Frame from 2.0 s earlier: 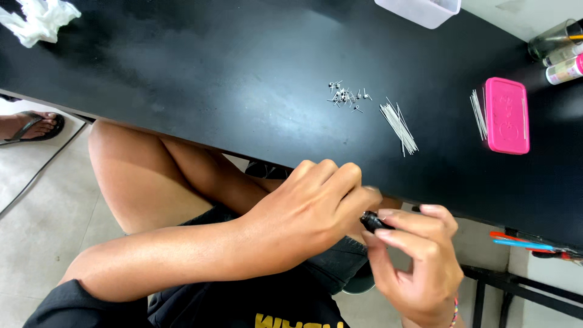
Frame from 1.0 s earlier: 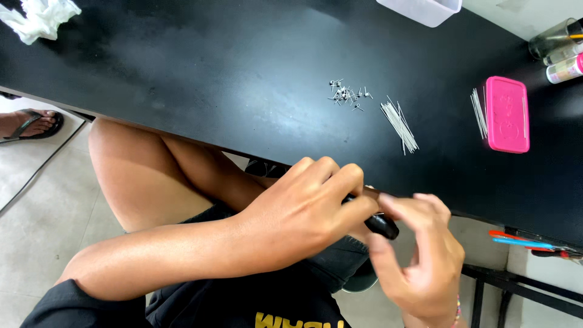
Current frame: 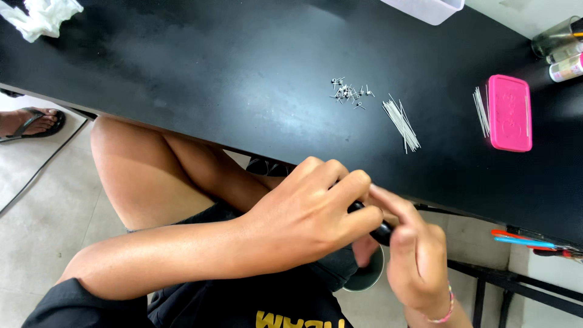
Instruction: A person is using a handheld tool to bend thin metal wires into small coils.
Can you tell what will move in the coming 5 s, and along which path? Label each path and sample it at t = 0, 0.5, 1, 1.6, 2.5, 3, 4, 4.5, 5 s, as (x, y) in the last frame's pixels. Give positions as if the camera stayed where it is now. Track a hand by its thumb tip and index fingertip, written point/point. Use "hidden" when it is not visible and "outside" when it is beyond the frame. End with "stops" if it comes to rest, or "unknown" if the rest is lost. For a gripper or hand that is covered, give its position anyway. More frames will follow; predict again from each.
black coiling tool with metal rod: (353, 207) (333, 184) (356, 206) (348, 198) (345, 111) (361, 160) (373, 220) (370, 196) (368, 206)
black winding cap: (383, 234) (380, 228) (380, 231) (437, 210) (425, 148) hidden hidden (408, 199) (408, 219)
thin metal wire: hidden hidden hidden hidden hidden (405, 186) (397, 246) (405, 169) (400, 180)
left hand: (367, 197)/(344, 219) (382, 207)/(346, 209) (387, 225)/(379, 198) (359, 215)/(368, 176) (355, 132)/(350, 111) (367, 163)/(371, 146) (384, 234)/(405, 231) (372, 199)/(403, 188) (376, 215)/(391, 201)
right hand: (402, 225)/(371, 185) (399, 217)/(411, 189) (383, 219)/(380, 183) (414, 216)/(444, 197) (420, 131)/(420, 134) (417, 203)/(418, 192) (413, 255)/(412, 248) (418, 205)/(409, 185) (408, 225)/(421, 211)

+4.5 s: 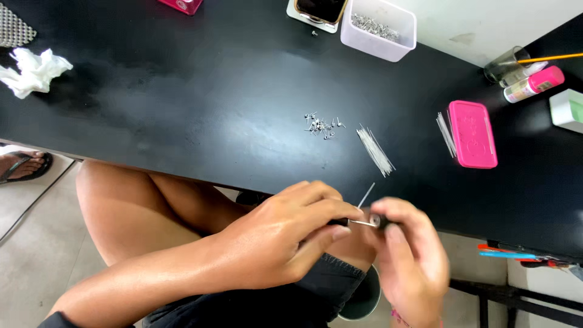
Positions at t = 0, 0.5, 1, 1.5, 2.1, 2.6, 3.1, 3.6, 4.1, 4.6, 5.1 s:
black coiling tool with metal rod: (337, 222) (337, 232) hidden hidden (321, 214) (336, 239) (336, 237) (335, 236) (332, 228) (334, 240) (331, 232)
black winding cap: (381, 221) (380, 241) (371, 238) (369, 238) (368, 254) (365, 261) (365, 250) (371, 258) (365, 254) (369, 266) (365, 254)
thin metal wire: (365, 196) (363, 205) (356, 276) (361, 257) (368, 233) (365, 262) hidden hidden hidden hidden hidden
left hand: (339, 226)/(365, 213) (344, 240)/(357, 226) (372, 244)/(347, 227) (339, 210)/(339, 226) (355, 229)/(332, 243) (360, 237)/(342, 235) (351, 231)/(334, 237) (344, 226)/(333, 240) (349, 230)/(328, 239) (364, 247)/(344, 242) (361, 244)/(334, 238)
right hand: (390, 227)/(380, 208) (381, 246)/(391, 233) (372, 206)/(378, 260) (365, 241)/(371, 241) (385, 228)/(378, 198) (377, 251)/(363, 210) (365, 254)/(388, 232) (365, 256)/(368, 227) (354, 256)/(368, 235) (388, 242)/(364, 225) (381, 278)/(356, 220)

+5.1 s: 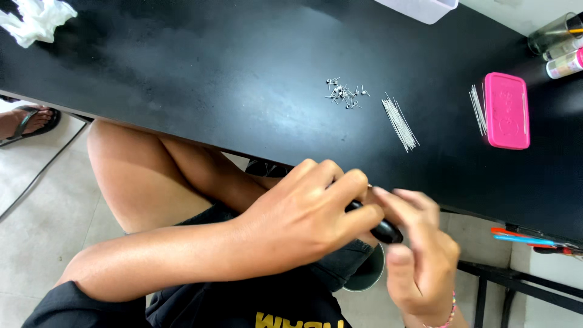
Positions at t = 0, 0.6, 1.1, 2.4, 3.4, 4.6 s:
black coiling tool with metal rod: (353, 207) (354, 213) (335, 194) (348, 107) (365, 238) (357, 207)
black winding cap: (386, 231) (383, 242) (397, 231) (414, 169) hidden (409, 223)
thin metal wire: hidden hidden hidden hidden (392, 250) (392, 184)
left hand: (384, 221)/(355, 212) (380, 215)/(372, 214) (395, 224)/(392, 228) (358, 133)/(355, 105) (361, 223)/(357, 218) (367, 220)/(381, 211)
right hand: (405, 257)/(376, 196) (403, 223)/(381, 195) (423, 208)/(362, 183) (402, 140)/(402, 154) (416, 261)/(409, 252) (431, 229)/(414, 218)

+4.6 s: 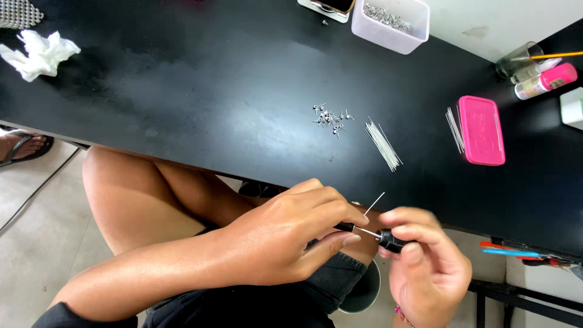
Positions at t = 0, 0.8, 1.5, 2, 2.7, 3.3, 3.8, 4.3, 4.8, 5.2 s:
black coiling tool with metal rod: (343, 227) (343, 229) (337, 218) (328, 211) (337, 226) (338, 232) (335, 223) (338, 238) (335, 227) (317, 210)
black winding cap: (394, 241) (372, 242) (372, 242) (373, 255) (369, 249) (370, 257) (368, 248) (368, 266) (371, 252) (366, 250)
thin metal wire: (373, 204) (349, 274) (379, 224) (373, 230) (370, 242) hidden hidden hidden hidden hidden
left hand: (352, 239)/(364, 229) (356, 236)/(344, 242) (373, 246)/(350, 220) (354, 222)/(340, 237) (337, 212)/(344, 225) (358, 230)/(337, 236) (341, 214)/(337, 228) (352, 230)/(343, 238) (359, 238)/(343, 239) (363, 235)/(332, 236)
right hand: (413, 245)/(398, 235) (388, 222)/(401, 258) (369, 249)/(378, 235) (389, 224)/(367, 208) (360, 252)/(375, 228) (379, 259)/(364, 222) (361, 255)/(372, 229) (391, 244)/(367, 224) (391, 284)/(361, 207) (377, 240)/(391, 204)

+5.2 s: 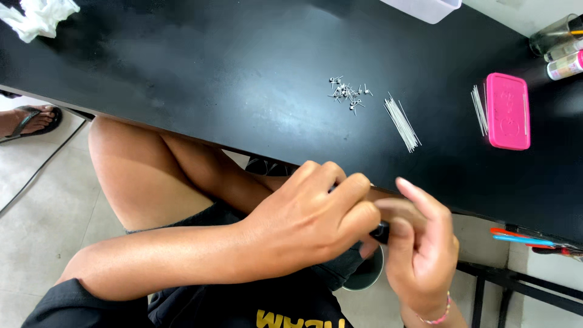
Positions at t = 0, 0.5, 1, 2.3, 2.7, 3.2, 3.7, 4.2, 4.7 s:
black coiling tool with metal rod: (333, 188) (356, 213) hidden (381, 128) (381, 201) (381, 210) (382, 197) (374, 193) (369, 194)
black winding cap: (381, 231) (384, 237) (392, 226) (431, 197) (406, 233) (406, 250) (413, 228) (419, 208) (410, 210)
thin metal wire: hidden hidden hidden (396, 170) (398, 214) (396, 226) (401, 211) (410, 169) (400, 167)
left hand: (381, 215)/(348, 216) (368, 207)/(375, 207) (394, 263)/(385, 213) (383, 151)/(376, 158) (372, 183)/(374, 181) (375, 194)/(375, 193) (387, 214)/(411, 217) (384, 205)/(399, 195) (374, 201)/(390, 192)
right hand: (394, 221)/(411, 184) (392, 223)/(389, 185) (409, 223)/(381, 188) (407, 174)/(403, 182) (429, 214)/(421, 216) (424, 242)/(414, 237) (423, 224)/(414, 228) (422, 215)/(425, 201) (409, 212)/(415, 203)

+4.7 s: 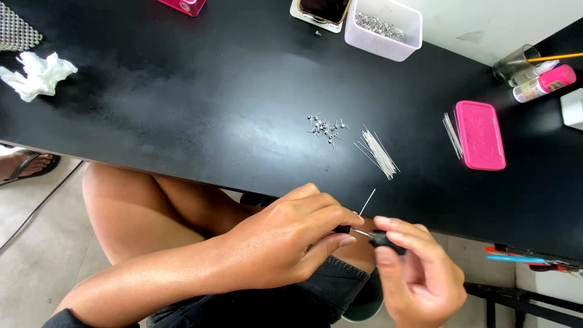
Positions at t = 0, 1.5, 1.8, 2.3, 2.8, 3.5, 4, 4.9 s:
black coiling tool with metal rod: (342, 229) hidden (336, 230) (339, 231) (339, 240) (334, 229) (333, 238) (330, 231)
black winding cap: (386, 241) (367, 245) (372, 262) (375, 253) (376, 267) (366, 248) (368, 265) (370, 259)
left hand: (346, 236)/(361, 226) (368, 242)/(333, 238) (373, 245)/(340, 241) (343, 219)/(343, 233) (361, 241)/(355, 241) (337, 220)/(336, 236) (365, 246)/(335, 245) (363, 244)/(332, 246)
right hand: (385, 243)/(391, 233) (377, 231)/(391, 204) (389, 237)/(367, 222) (375, 262)/(379, 221) (396, 243)/(377, 223) (360, 259)/(373, 248) (388, 249)/(374, 218) (387, 245)/(386, 207)

